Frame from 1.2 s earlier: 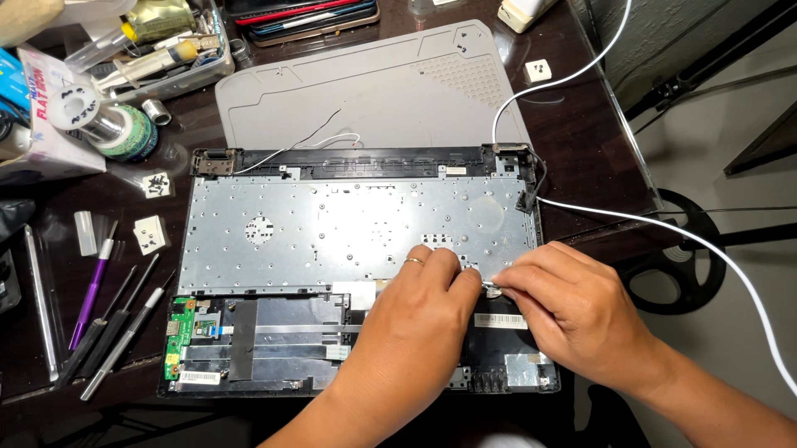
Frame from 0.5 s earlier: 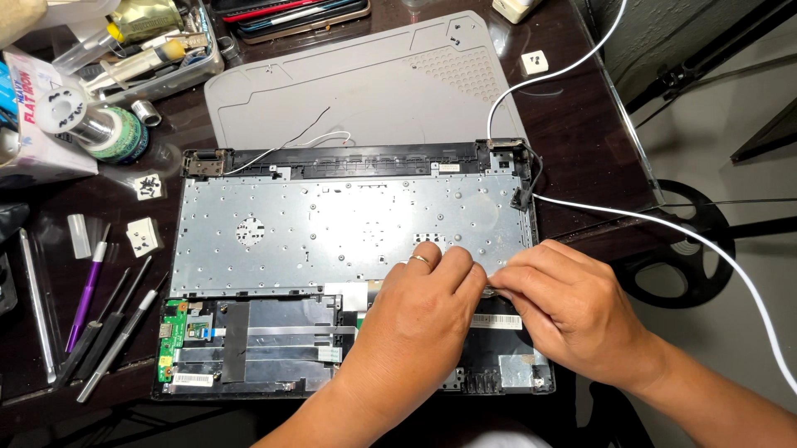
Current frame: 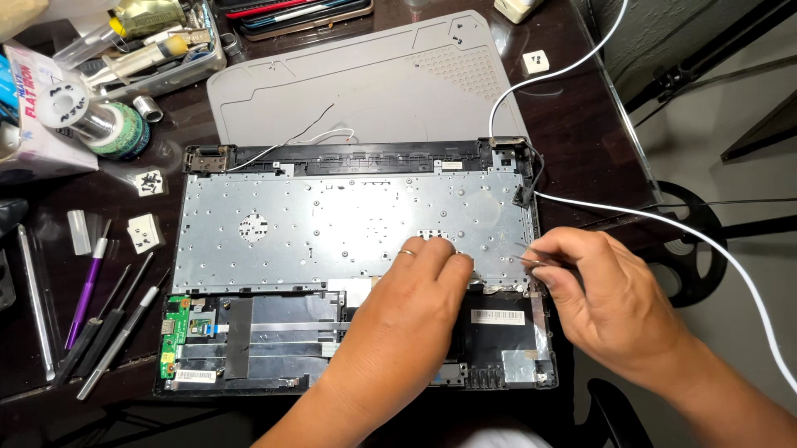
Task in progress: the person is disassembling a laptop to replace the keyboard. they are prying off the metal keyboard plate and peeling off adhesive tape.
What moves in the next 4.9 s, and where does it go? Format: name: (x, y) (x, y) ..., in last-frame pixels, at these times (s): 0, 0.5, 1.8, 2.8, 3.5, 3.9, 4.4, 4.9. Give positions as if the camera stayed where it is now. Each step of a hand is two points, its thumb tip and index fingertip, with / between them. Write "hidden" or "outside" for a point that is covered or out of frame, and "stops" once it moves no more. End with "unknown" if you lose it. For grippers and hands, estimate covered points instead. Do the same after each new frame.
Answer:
metal tweezers: (540, 261) (505, 293) (515, 319) (499, 313) (472, 286) (476, 315) (479, 302) (475, 316)
left hand: (419, 300)/(457, 292) (428, 292)/(453, 299) (433, 313)/(465, 301) (387, 301)/(416, 247) (371, 324)/(388, 261) (425, 297)/(435, 268) (426, 279)/(432, 266) (429, 273)/(431, 267)
right hand: (538, 274)/(535, 249) (498, 283)/(487, 278) (528, 307)/(495, 299) (479, 295)/(478, 281) (499, 288)/(472, 279) (478, 287)/(463, 281) (478, 279)/(468, 274) (478, 280)/(466, 281)

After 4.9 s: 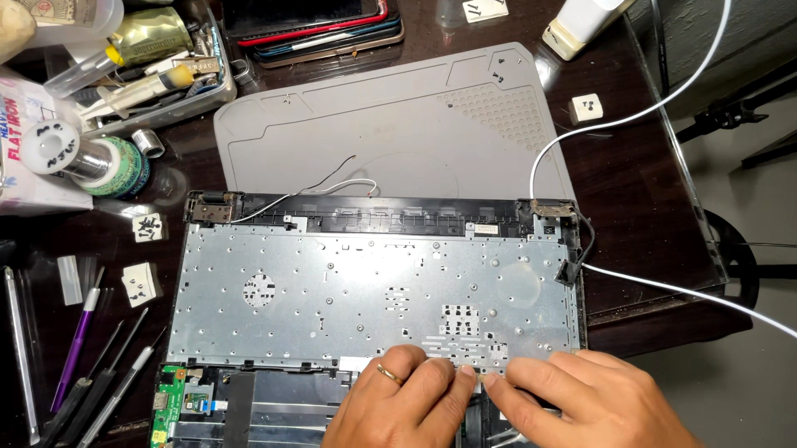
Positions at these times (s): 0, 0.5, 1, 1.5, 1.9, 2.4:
metal tweezers: (508, 438) (543, 441) (521, 445) (517, 438) (518, 433) (514, 432)
left hand: (458, 372)/(461, 367) (456, 377)/(463, 368) (390, 362)/(398, 327) (329, 369)/(351, 335) outside/(388, 439) outside
right hand: (515, 392)/(500, 387) (539, 396)/(509, 370) (519, 401)/(486, 377) (527, 409)/(488, 369) (556, 406)/(489, 376) (542, 399)/(487, 379)

